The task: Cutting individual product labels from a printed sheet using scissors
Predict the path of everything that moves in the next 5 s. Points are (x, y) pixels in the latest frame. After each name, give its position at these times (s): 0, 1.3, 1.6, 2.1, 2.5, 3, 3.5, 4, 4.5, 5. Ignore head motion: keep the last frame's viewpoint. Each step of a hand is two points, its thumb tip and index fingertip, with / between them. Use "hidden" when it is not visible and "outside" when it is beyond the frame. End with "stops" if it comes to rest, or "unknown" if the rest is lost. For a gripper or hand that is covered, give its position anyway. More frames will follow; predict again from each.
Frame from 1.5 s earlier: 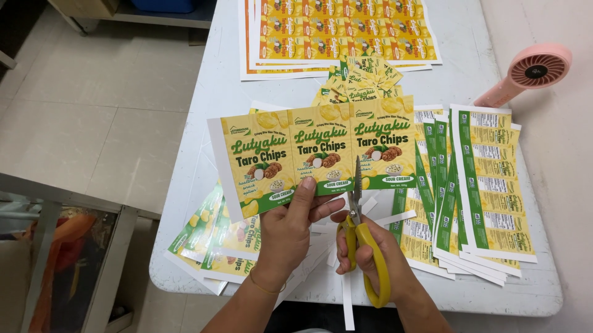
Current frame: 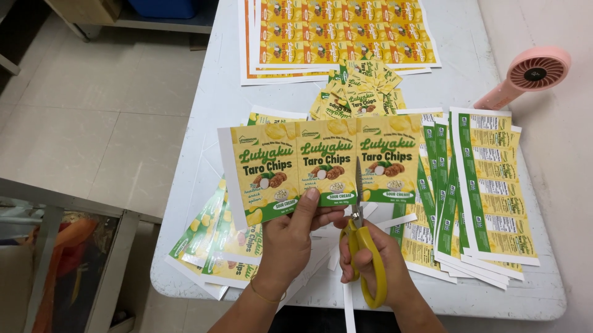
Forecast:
yellow-handled scissors: (360, 233) (366, 231) (364, 229) (361, 226) (362, 212) (358, 177) (357, 143) (376, 171) (399, 234) (368, 254)
taro chips label strip: (320, 167) (329, 180) (328, 180) (323, 178) (321, 172) (316, 143) (315, 113) (312, 158) (328, 152) (354, 166)
single taro chips label: hidden hidden hidden hidden (383, 165) (371, 139) (369, 114) (362, 80) stops
left hand: (316, 189)/(340, 214) (323, 203)/(346, 226) (323, 202)/(347, 224) (322, 199)/(344, 219) (323, 193)/(345, 212) (321, 164)/(332, 174) (325, 130)/(324, 139) (331, 178)/(335, 182) (312, 183)/(315, 175) (335, 199)/(341, 194)
right hand: (363, 253)/(333, 224) (368, 248)/(339, 227) (364, 247)/(338, 226) (361, 242)/(336, 224) (362, 222)/(336, 210) (351, 172)/(337, 190) (348, 131)/(339, 158) (348, 183)/(356, 169) (395, 273)/(371, 232) (375, 273)/(338, 243)

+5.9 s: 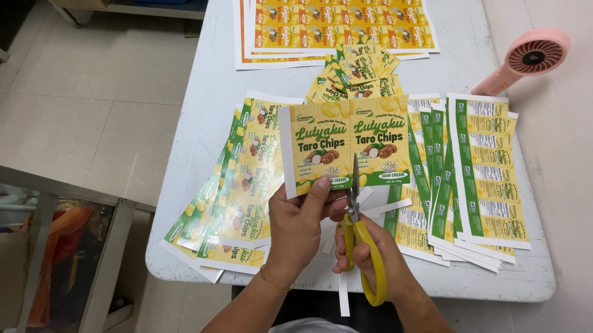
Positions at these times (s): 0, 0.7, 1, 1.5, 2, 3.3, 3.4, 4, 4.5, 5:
yellow-handled scissors: (358, 229) (359, 229) (357, 229) (354, 228) (356, 229) (364, 226) (365, 225) (362, 199) (355, 143) (350, 116)
taro chips label strip: (343, 144) (344, 145) (342, 146) (340, 147) (345, 151) (352, 174) (352, 174) (341, 159) (333, 110) (320, 94)
single taro chips label: hidden hidden hidden hidden hidden hidden hidden (380, 154) (369, 107) (366, 93)
left hand: (326, 179)/(332, 176) (326, 180)/(332, 178) (326, 181)/(334, 182) (325, 181)/(333, 177) (328, 186)/(335, 182) (336, 204)/(336, 192) (336, 203)/(337, 193) (333, 187)/(335, 178) (336, 130)/(334, 134) (329, 112)/(321, 118)
right hand: (362, 248)/(331, 226) (364, 249)/(331, 229) (358, 246)/(330, 229) (352, 249)/(331, 226) (357, 250)/(330, 226) (366, 242)/(340, 226) (364, 241)/(340, 227) (362, 205)/(344, 218) (348, 128)/(340, 166) (343, 98)/(338, 134)

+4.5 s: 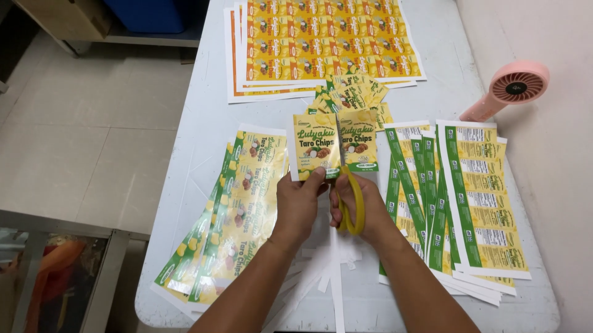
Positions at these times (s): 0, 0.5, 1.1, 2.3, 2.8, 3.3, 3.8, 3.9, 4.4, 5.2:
yellow-handled scissors: (346, 179) (340, 150) (371, 168) (347, 128) (383, 106) (391, 192) (359, 297) (360, 294) (357, 288) (358, 288)
taro chips label strip: (322, 146) (311, 125) (291, 147) (295, 134) (280, 133) (321, 188) (313, 202) (319, 208) (322, 212) (326, 214)
single taro chips label: (359, 141) (355, 126) (337, 135) stops
left hand: (326, 166)/(325, 169) (320, 143)/(313, 148) (291, 169)/(281, 159) (281, 154)/(274, 147) (259, 147)/(258, 133) (331, 212)/(327, 201) (320, 226)/(322, 210) (325, 232)/(327, 215) (327, 234)/(330, 221) (330, 238)/(333, 225)
right hand: (337, 166)/(332, 201) (332, 134)/(330, 168) (381, 152)/(349, 168) (313, 149)/(345, 118) (358, 115)/(382, 107) (354, 201)/(374, 185) (365, 316)/(330, 276) (363, 314)/(332, 277) (358, 308)/(330, 275) (357, 310)/(333, 279)

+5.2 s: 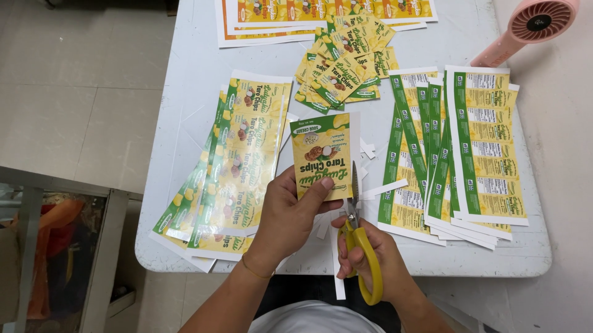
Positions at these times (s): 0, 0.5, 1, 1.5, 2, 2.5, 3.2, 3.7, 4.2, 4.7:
yellow-handled scissors: (357, 231) (355, 230) (357, 232) (358, 232) (356, 231) (362, 231) (363, 231) (361, 231) (355, 234) (377, 229)
taro chips label strip: (325, 157) (321, 157) (324, 162) (327, 162) (327, 163) (333, 176) (334, 184) (333, 191) (325, 199) (303, 139)
left hand: (329, 180)/(332, 169) (330, 181)/(331, 169) (328, 176)/(333, 169) (330, 176)/(335, 168) (330, 177)/(335, 170) (336, 189)/(342, 183) (337, 194)/(342, 187) (337, 202)/(342, 197) (329, 209)/(336, 202) (299, 152)/(300, 146)
right hand: (356, 249)/(331, 225) (345, 247)/(332, 227) (354, 248)/(334, 227) (353, 252)/(335, 227) (347, 250)/(336, 228) (355, 247)/(339, 227) (358, 246)/(340, 231) (347, 243)/(348, 245) (342, 239)/(343, 247) (378, 234)/(356, 235)

